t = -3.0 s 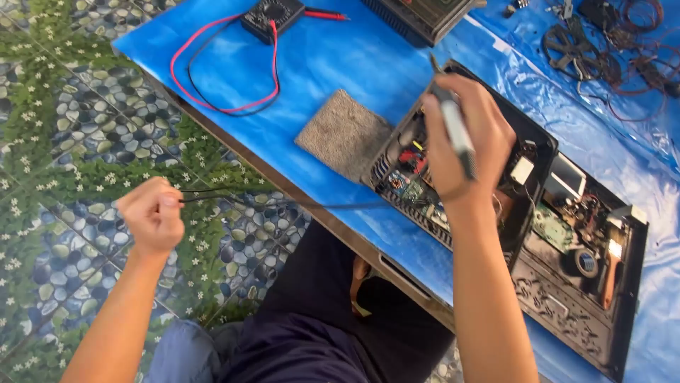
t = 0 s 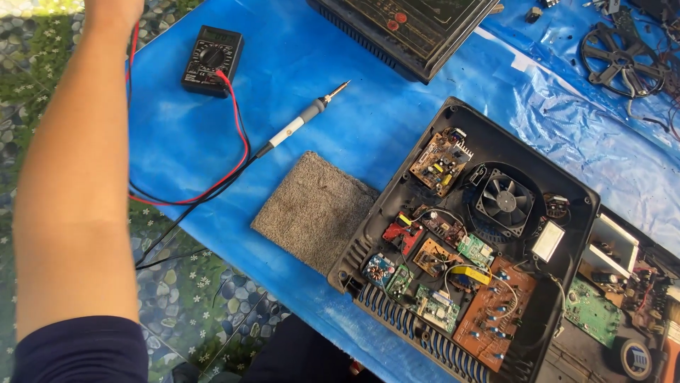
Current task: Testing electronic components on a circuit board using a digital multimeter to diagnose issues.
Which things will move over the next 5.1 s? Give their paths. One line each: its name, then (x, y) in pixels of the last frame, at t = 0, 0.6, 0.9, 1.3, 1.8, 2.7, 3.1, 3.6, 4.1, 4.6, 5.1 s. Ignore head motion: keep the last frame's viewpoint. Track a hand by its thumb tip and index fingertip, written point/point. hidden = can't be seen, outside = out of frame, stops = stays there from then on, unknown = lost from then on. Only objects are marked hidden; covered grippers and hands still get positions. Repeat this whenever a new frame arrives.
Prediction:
red multimeter probe: hidden outside outside outside (435, 365) (434, 244) (454, 217) (443, 212) (439, 214) stops
black multimeter probe: hidden outside outside outside (422, 379) (463, 275) (481, 240) (468, 245) (462, 252) stops

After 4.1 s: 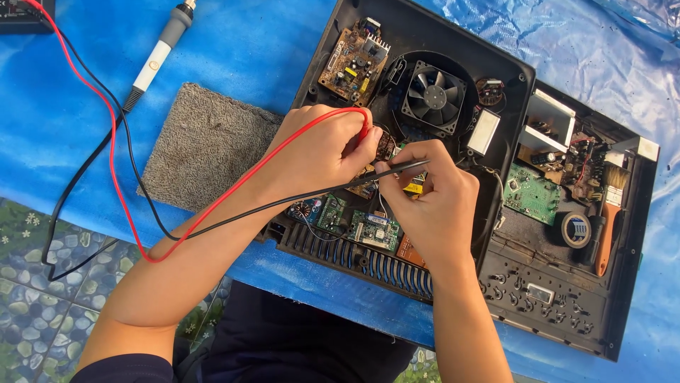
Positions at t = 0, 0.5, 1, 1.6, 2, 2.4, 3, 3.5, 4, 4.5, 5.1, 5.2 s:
black multimeter probe: (402, 168) (398, 166) (400, 165) (398, 167) (398, 168) (397, 168) (397, 172) (384, 180) stops
left hand: (376, 134)/(354, 151) (375, 139)/(359, 153) (373, 142)/(349, 158) (371, 141)/(351, 155) (370, 139)/(354, 154) (370, 138)/(352, 157) (369, 140)/(348, 155) (369, 138)/(348, 162) stops
right hand: (385, 172)/(399, 160) (383, 176)/(395, 161) (384, 174)/(397, 161) (385, 178)/(396, 163) (384, 180)/(395, 166) (384, 179)/(395, 165) (379, 183)/(392, 168) (368, 180)/(375, 176) stops

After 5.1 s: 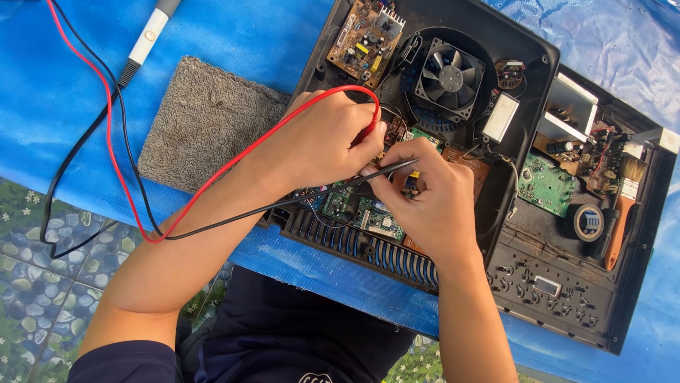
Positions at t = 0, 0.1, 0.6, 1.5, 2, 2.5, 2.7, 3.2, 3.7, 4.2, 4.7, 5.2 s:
black multimeter probe: (393, 168) (392, 169) (392, 166) (391, 168) (391, 170) (390, 171) (390, 171) (390, 172) (389, 174) (386, 182) stops

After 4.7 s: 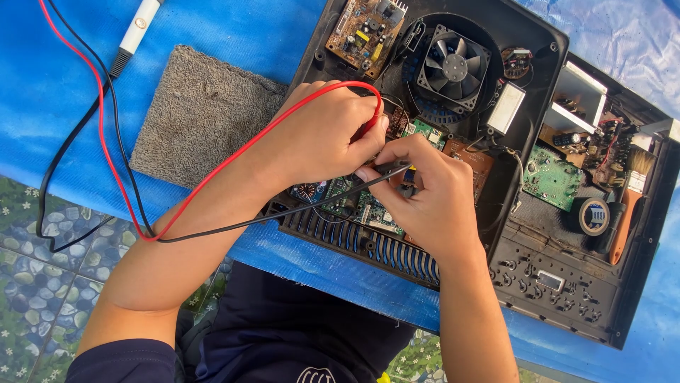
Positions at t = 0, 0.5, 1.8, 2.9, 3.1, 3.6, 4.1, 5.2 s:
black multimeter probe: (388, 174) (389, 174) (389, 175) (389, 175) (391, 173) (394, 170) (397, 165) (400, 165)

